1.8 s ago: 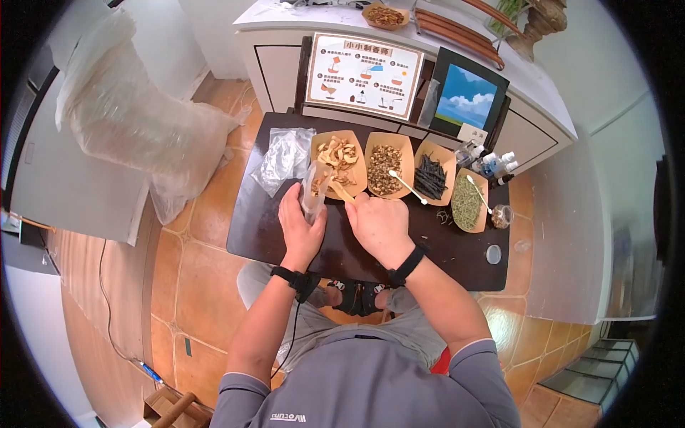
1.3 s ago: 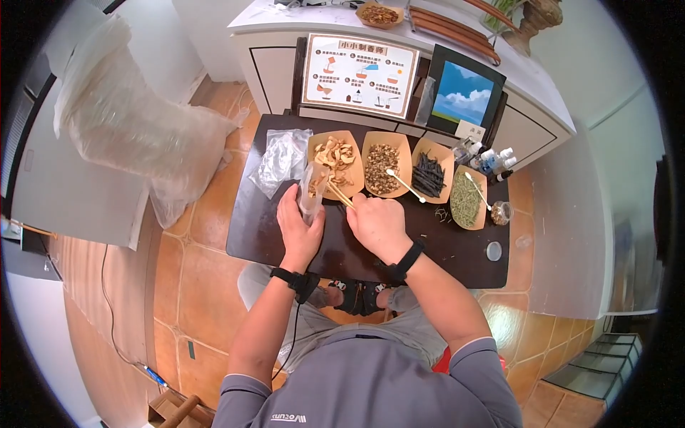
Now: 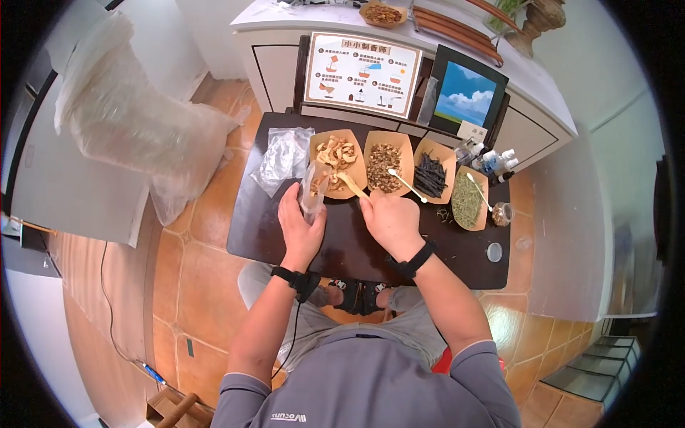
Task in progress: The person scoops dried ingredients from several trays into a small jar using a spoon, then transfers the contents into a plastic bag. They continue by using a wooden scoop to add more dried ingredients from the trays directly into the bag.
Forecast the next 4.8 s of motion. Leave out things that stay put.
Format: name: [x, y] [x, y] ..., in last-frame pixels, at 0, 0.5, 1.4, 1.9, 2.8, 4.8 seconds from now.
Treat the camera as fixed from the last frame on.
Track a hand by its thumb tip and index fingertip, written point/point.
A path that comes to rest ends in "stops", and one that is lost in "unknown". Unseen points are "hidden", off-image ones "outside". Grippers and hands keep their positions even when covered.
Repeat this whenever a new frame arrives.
right hand: [363, 200]/[377, 208] [358, 195]/[369, 198] [352, 209]/[366, 211] [369, 202]/[380, 208] [377, 198]/[386, 204] [363, 197]/[376, 200]

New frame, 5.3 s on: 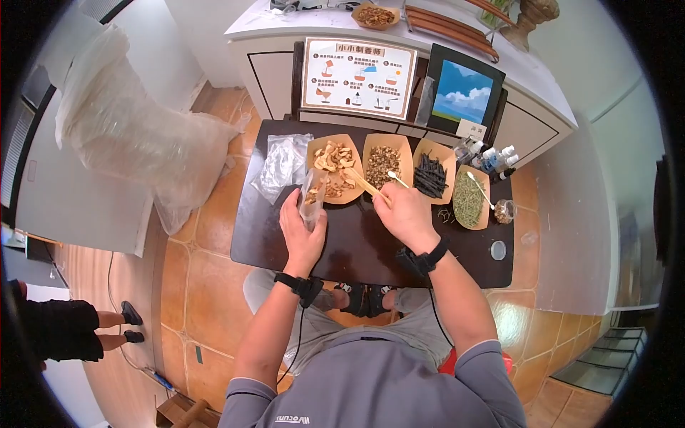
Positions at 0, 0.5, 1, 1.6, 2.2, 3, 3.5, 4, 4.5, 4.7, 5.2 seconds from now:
small translucent plastic bag: [312, 198] [313, 198] hidden hidden [314, 200] [305, 201] [306, 202] [318, 216] stops
wooden tongs: [366, 185] [367, 186] [358, 187] [352, 187] [340, 201] [363, 195] [363, 181] [315, 191] [363, 176] [365, 186] [339, 178]
right hand: [375, 196]/[385, 203] [378, 197]/[389, 201] [371, 198]/[381, 201] [367, 201]/[375, 206] [356, 209]/[366, 216] [376, 214]/[377, 220] [368, 206]/[372, 212] [328, 211]/[335, 213] [377, 191]/[384, 197] [379, 200]/[389, 203] [353, 190]/[362, 192]

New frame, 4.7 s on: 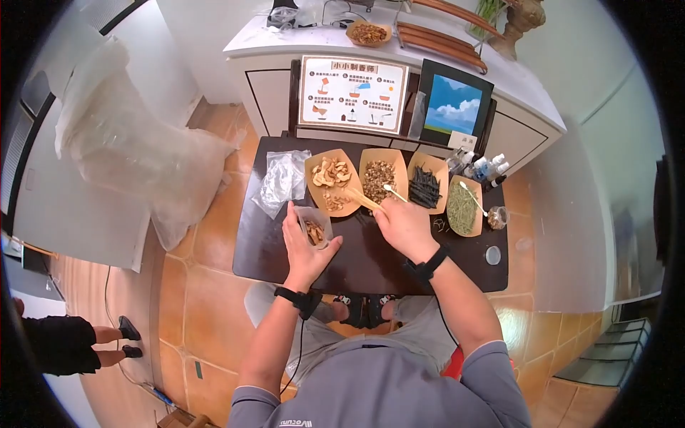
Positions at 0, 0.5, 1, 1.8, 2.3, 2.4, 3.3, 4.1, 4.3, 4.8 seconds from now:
wooden tongs: [363, 199] [338, 192] [356, 200] [346, 211] [349, 203] [353, 202] [347, 206] [351, 203] [359, 201] [339, 219]
right hand: [376, 212]/[386, 215] [351, 203]/[360, 205] [365, 211]/[377, 219] [352, 221]/[363, 221] [360, 216]/[369, 219] [363, 215]/[373, 219] [360, 219]/[371, 216] [364, 217]/[373, 219] [371, 215]/[381, 219] [358, 232]/[372, 234]

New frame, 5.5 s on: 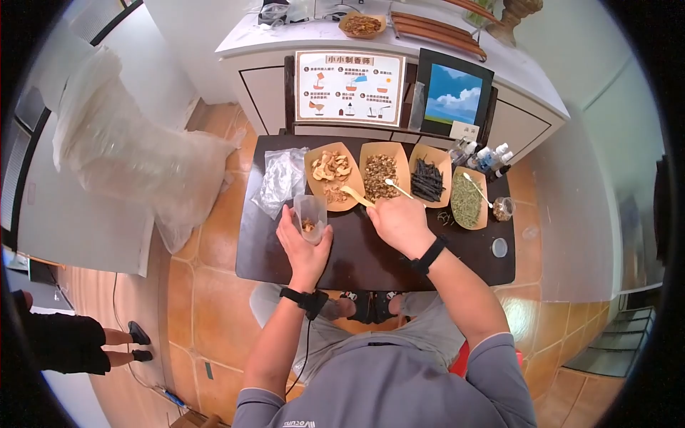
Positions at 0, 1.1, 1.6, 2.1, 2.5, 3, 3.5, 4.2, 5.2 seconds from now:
wooden tongs: [359, 197] [341, 202] [343, 204] [345, 205] [351, 202] [333, 211] [361, 172] [350, 170] [342, 200]
right hand: [369, 210]/[384, 217] [363, 219]/[360, 206] [358, 219]/[368, 221] [356, 219]/[368, 221] [363, 216]/[373, 219] [354, 228]/[366, 231] [373, 184]/[383, 191] [361, 182]/[371, 191] [361, 206]/[371, 213]

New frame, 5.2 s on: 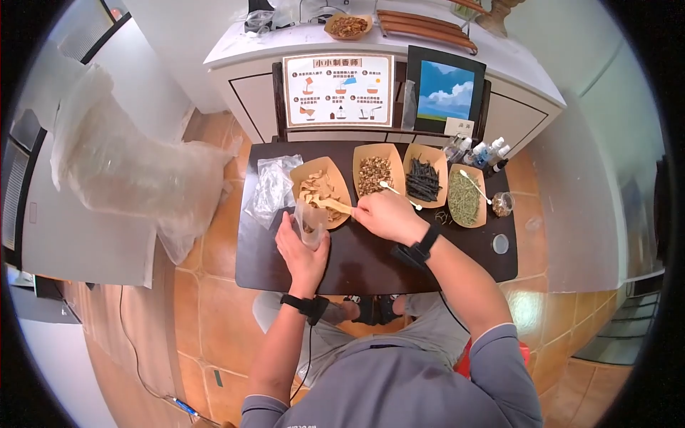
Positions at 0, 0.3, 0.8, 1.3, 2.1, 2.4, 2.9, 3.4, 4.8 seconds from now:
wooden tongs: [336, 205] [334, 187] [351, 194] [349, 197] [363, 192] [345, 218] [358, 179] [349, 184] [352, 188]
right hand: [355, 211]/[366, 217] [349, 196]/[359, 202] [365, 204]/[377, 205] [363, 203]/[375, 202] [381, 203]/[393, 210] [367, 229]/[381, 232] [371, 187]/[385, 191] [361, 193]/[371, 196] [366, 196]/[376, 197]

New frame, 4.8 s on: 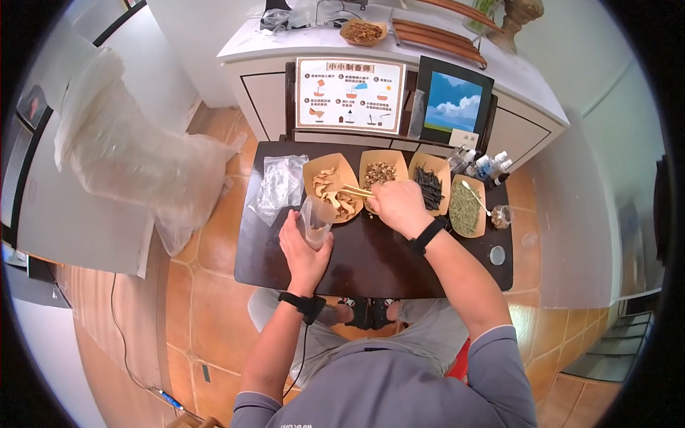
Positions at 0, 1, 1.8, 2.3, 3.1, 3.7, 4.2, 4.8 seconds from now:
small translucent plastic bag: [317, 221] [308, 225] [309, 224] [310, 223] [342, 235] [347, 234] stops
wooden tongs: [358, 192] [358, 187] [345, 201] [348, 198] [349, 199] [349, 174] [344, 191] [342, 179]
left hand: [327, 237]/[291, 211] [322, 235]/[282, 214] [321, 236]/[283, 214] [322, 236]/[285, 213] [341, 254]/[328, 217] [343, 255]/[333, 218] [345, 254]/[337, 217] [347, 249]/[337, 215]
right hand: [370, 200]/[380, 202] [370, 203]/[382, 207] [358, 208]/[370, 208] [362, 203]/[374, 203] [364, 200]/[380, 207] [365, 178]/[374, 192] [356, 192]/[370, 197] [351, 189]/[363, 192]

